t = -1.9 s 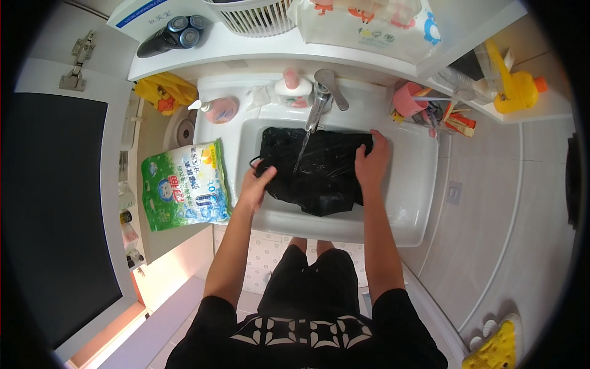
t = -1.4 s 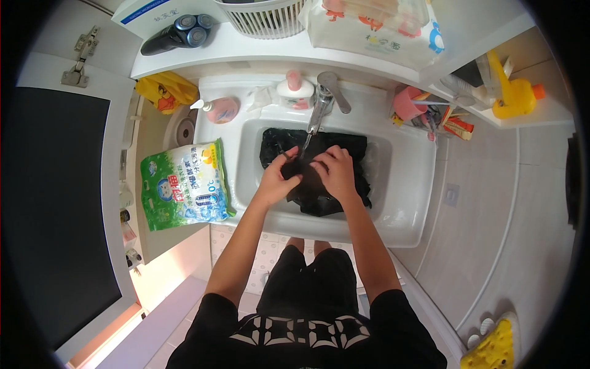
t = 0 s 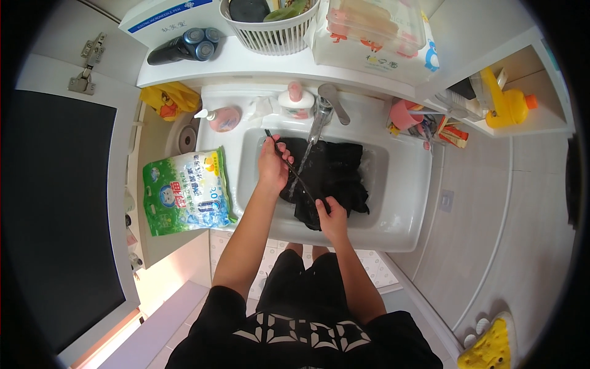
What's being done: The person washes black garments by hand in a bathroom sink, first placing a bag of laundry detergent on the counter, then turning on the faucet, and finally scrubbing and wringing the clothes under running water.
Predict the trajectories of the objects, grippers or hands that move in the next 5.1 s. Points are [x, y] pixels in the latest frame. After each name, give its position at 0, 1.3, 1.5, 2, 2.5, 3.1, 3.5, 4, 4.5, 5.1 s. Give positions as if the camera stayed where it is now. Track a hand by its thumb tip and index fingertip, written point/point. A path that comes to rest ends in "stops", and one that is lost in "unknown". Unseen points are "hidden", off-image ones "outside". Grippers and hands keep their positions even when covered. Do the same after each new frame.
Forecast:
black garment with drawstring: [323, 177] [319, 176] [321, 176] [319, 175] [314, 174] [317, 174] [319, 176] [308, 176] [311, 175] [314, 173]
left hand: [269, 138]/[278, 137] [304, 157]/[295, 166] [311, 167]/[305, 174] [294, 155]/[300, 151] [267, 149]/[264, 157] [308, 190]/[313, 164] [298, 193]/[280, 183] [281, 156]/[269, 168] [290, 156]/[286, 168] [310, 165]/[306, 171]
right hand: [318, 200]/[323, 203] [303, 157]/[294, 167] [303, 155]/[295, 166] [297, 160]/[288, 166] [300, 192]/[309, 175] [309, 182]/[311, 175] [310, 193]/[307, 181] [293, 174]/[299, 178] [295, 156]/[290, 164] [297, 157]/[288, 162]

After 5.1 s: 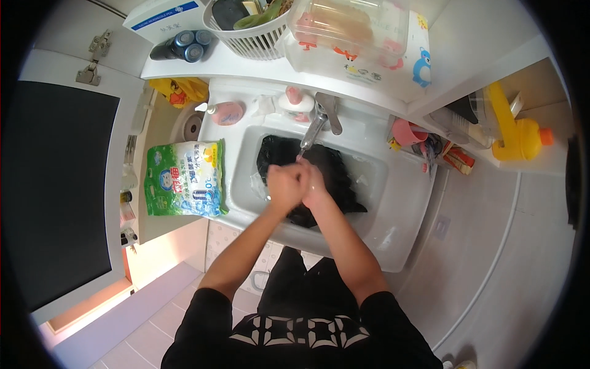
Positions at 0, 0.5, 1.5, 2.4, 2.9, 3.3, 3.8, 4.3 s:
left hand: [306, 168]/[302, 174] [300, 159]/[300, 168] [281, 152]/[281, 156] [247, 163]/[254, 179] [251, 159]/[260, 168] [316, 186]/[293, 159] [305, 173]/[297, 156] [299, 165]/[295, 155]
right hand: [296, 158]/[287, 162] [298, 155]/[291, 161] [291, 159]/[283, 168] [301, 175]/[284, 157] [301, 156]/[295, 156] [303, 153]/[296, 158] [306, 157]/[297, 161] [341, 157]/[348, 135]

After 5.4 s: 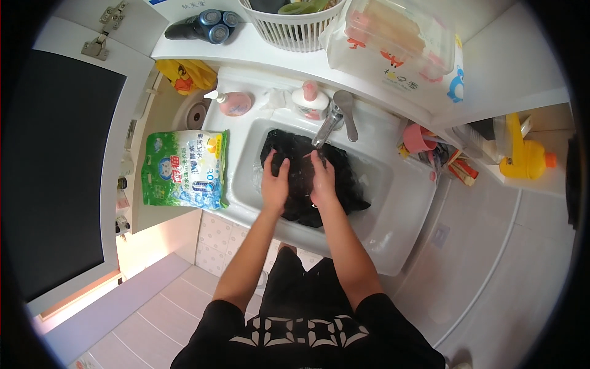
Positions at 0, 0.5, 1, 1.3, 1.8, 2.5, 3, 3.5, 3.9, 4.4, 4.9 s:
left hand: [285, 160]/[279, 155] [267, 164]/[266, 163] [331, 176]/[320, 172] [328, 169]/[316, 167] [289, 173]/[272, 154] [267, 175]/[274, 143] [256, 204]/[252, 158] [295, 186]/[290, 167] [274, 174]/[272, 161] [261, 167]/[255, 155] [303, 205]/[307, 195]
right hand: [315, 152]/[307, 156] [325, 153]/[326, 155] [323, 159]/[309, 165] [315, 157]/[302, 160] [288, 162]/[273, 165] [295, 217]/[299, 171] [316, 193]/[316, 170] [308, 200]/[307, 185] [302, 213]/[307, 180] [311, 196]/[307, 176] [321, 160]/[307, 165]

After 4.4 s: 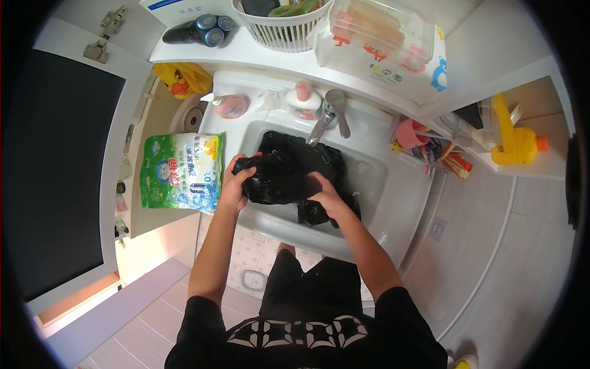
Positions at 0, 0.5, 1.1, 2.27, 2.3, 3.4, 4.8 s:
black garment with drawstring: [293, 177] [301, 175] [296, 177] [304, 176] stops
left hand: [256, 168]/[250, 156] [298, 203]/[302, 193] [293, 174]/[293, 167] [304, 222]/[312, 158] [303, 221]/[313, 159] [308, 203]/[303, 175] [319, 219]/[322, 190]
right hand: [306, 196]/[301, 176] [315, 160]/[301, 165] [298, 181]/[293, 182] [322, 168]/[310, 172] [324, 169]/[313, 172] [351, 175]/[327, 170] [323, 204]/[330, 184]

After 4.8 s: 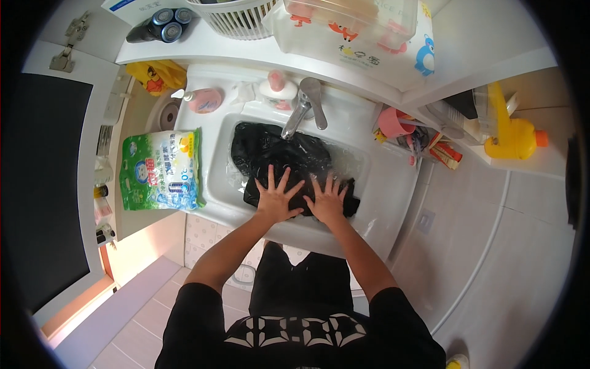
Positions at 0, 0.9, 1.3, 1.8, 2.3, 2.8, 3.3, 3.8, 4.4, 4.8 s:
black garment with drawstring: [288, 170] [287, 167] [288, 168] [293, 170] [280, 167] [281, 169] [283, 173] [275, 168] stops
left hand: [302, 212]/[304, 182] [289, 186]/[274, 161] [283, 178]/[269, 177] [312, 203]/[297, 178] [284, 171]/[266, 167] [322, 216]/[307, 182] [282, 163]/[276, 157] [280, 193]/[282, 168] [302, 187]/[306, 173] [289, 178]/[296, 169]
right hand: [306, 196]/[313, 175] [312, 197]/[324, 172] [313, 195]/[327, 179] [335, 164]/[306, 160] [292, 171]/[289, 169] [311, 184]/[294, 169] [303, 176]/[296, 179] [313, 212]/[324, 188] [329, 185]/[334, 177] [324, 172]/[316, 171]

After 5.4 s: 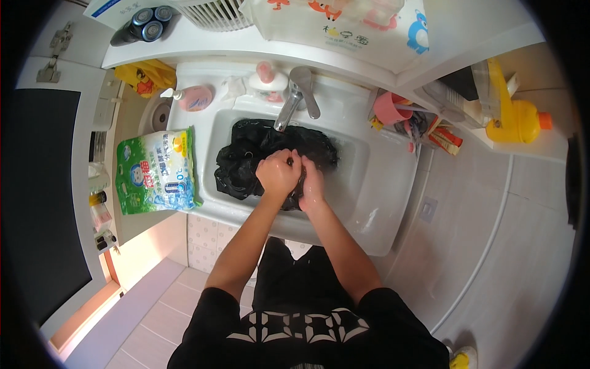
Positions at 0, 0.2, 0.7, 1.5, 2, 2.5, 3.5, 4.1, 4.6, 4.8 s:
black garment with drawstring: [275, 162] [293, 156] [277, 163] [280, 162] [285, 160] [290, 165] [291, 160] [294, 163] [301, 162] [282, 166]
left hand: [300, 157]/[293, 165] [334, 175]/[325, 180] [291, 149]/[286, 160] [301, 163]/[297, 170] [321, 189]/[314, 195] [298, 162]/[289, 139] [296, 180]/[293, 164] [285, 189]/[288, 161] [335, 184]/[321, 193] [292, 155]/[286, 166]
right hand: [306, 154]/[299, 163] [322, 158]/[319, 165] [301, 161]/[294, 164] [321, 164]/[302, 166] [315, 168]/[301, 166] [353, 166]/[339, 163] [307, 178]/[313, 163] [321, 180]/[324, 172] [329, 158]/[323, 166] [306, 170]/[296, 174]

